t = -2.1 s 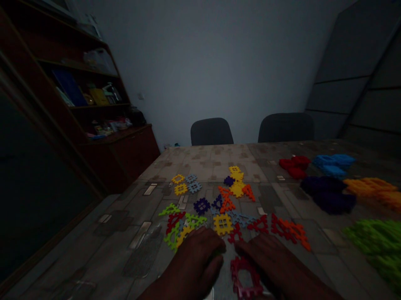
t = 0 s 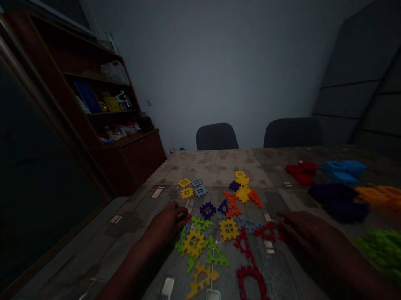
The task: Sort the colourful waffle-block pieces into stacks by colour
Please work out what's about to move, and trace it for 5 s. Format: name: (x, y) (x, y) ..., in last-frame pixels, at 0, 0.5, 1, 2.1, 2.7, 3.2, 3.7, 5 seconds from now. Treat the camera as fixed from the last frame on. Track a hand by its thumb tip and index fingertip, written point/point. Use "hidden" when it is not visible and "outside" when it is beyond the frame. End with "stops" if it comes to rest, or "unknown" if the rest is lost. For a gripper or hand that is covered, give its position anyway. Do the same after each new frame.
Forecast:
dark red waffle piece: (187, 219) (185, 222) (205, 220) (242, 267) hidden hidden hidden hidden
dark red triangle waffle piece: (267, 232) (267, 232) (267, 232) (267, 232) (260, 247) (271, 238) hidden (279, 280)
dark red triangle waffle piece: (287, 234) (287, 234) (287, 234) (287, 234) (287, 234) (287, 234) (287, 234) (274, 243)
left hand: (184, 222)/(187, 220) (178, 225)/(186, 218) (198, 228)/(205, 221) outside/(238, 281) (249, 297)/(244, 279) (253, 297)/(241, 280) (238, 295)/(234, 277) outside/(238, 262)
right hand: (285, 224)/(273, 217) (274, 244)/(262, 238) (299, 223)/(284, 209) outside/(248, 268) (272, 270)/(253, 254) (278, 246)/(268, 247) unknown

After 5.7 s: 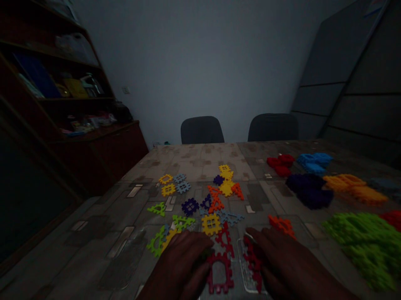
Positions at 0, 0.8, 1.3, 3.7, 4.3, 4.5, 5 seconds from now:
dark red triangle waffle piece: (224, 238) (224, 238) (226, 243) (275, 237) (257, 231) stops
dark red triangle waffle piece: (252, 253) (258, 265) stops
left hand: (209, 263)/(216, 245) (203, 247)/(212, 243) (215, 248)/(226, 238) (219, 287)/(224, 257) (210, 271)/(219, 256) (210, 267)/(218, 253) (210, 265)/(218, 252)

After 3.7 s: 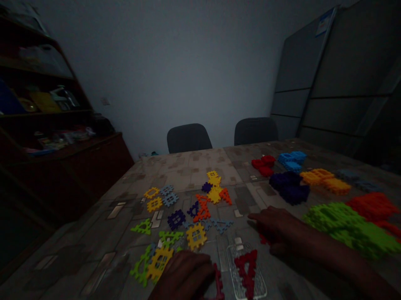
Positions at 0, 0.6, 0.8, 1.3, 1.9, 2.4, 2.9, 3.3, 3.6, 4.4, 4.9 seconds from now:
dark red triangle waffle piece: (264, 238) (247, 235) (247, 233) (247, 232) (254, 225) (265, 223) (266, 230) (248, 269) (248, 271) stops
left hand: outside/(214, 269) (200, 287)/(209, 269) (199, 283)/(208, 266) (199, 281)/(207, 265) (197, 283)/(207, 265) (197, 282)/(207, 266) (196, 284)/(206, 263) (198, 281)/(208, 264) (205, 297)/(208, 262) outside/(213, 258) outside/(212, 257)
right hand: (278, 245)/(249, 220) (252, 228)/(241, 229) (253, 231)/(238, 215) (255, 232)/(236, 216) (255, 221)/(246, 214) (269, 220)/(256, 216) (263, 218)/(257, 215) (255, 245)/(247, 242) (267, 273)/(238, 248) (264, 278)/(229, 248) (261, 272)/(231, 247)

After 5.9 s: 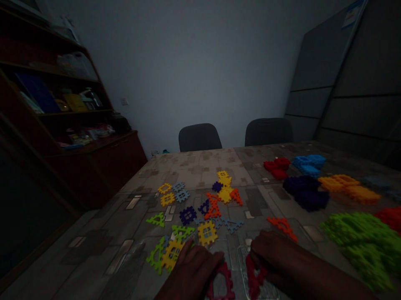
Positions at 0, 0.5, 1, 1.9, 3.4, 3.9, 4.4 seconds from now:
dark red arch waffle piece: (221, 283) (221, 283) (221, 283) (221, 283) (241, 208) (252, 185) (257, 175)
dark red triangle waffle piece: (254, 274) (253, 273) (254, 274) (254, 274) (296, 214) (308, 181) hidden
left hand: outside/(222, 257) outside/(223, 258) outside/(218, 263) (210, 276)/(217, 267) (234, 220)/(234, 206) (249, 196)/(243, 187) (258, 183)/(250, 176)
right hand: (265, 268)/(259, 270) (262, 269)/(258, 273) (281, 287)/(247, 257) (265, 276)/(257, 270) (303, 219)/(297, 212) (313, 184)/(309, 181) unknown

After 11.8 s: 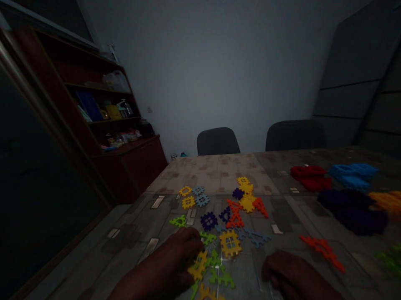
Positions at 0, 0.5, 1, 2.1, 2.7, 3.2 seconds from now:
yellow square waffle piece: (198, 265) (199, 259) (230, 284) outside stops
yellow square waffle piece: (230, 243) (230, 243) (230, 243) (228, 242) outside outside
left hand: (182, 284)/(204, 261) (187, 278)/(202, 257) outside/(242, 273) (223, 262)/(226, 234) (224, 264)/(237, 242) (194, 233)/(201, 222)
right hand: (279, 284)/(267, 288) (277, 279)/(261, 283) (278, 262)/(268, 265) outside/(257, 280) outside/(253, 268) outside/(253, 292)

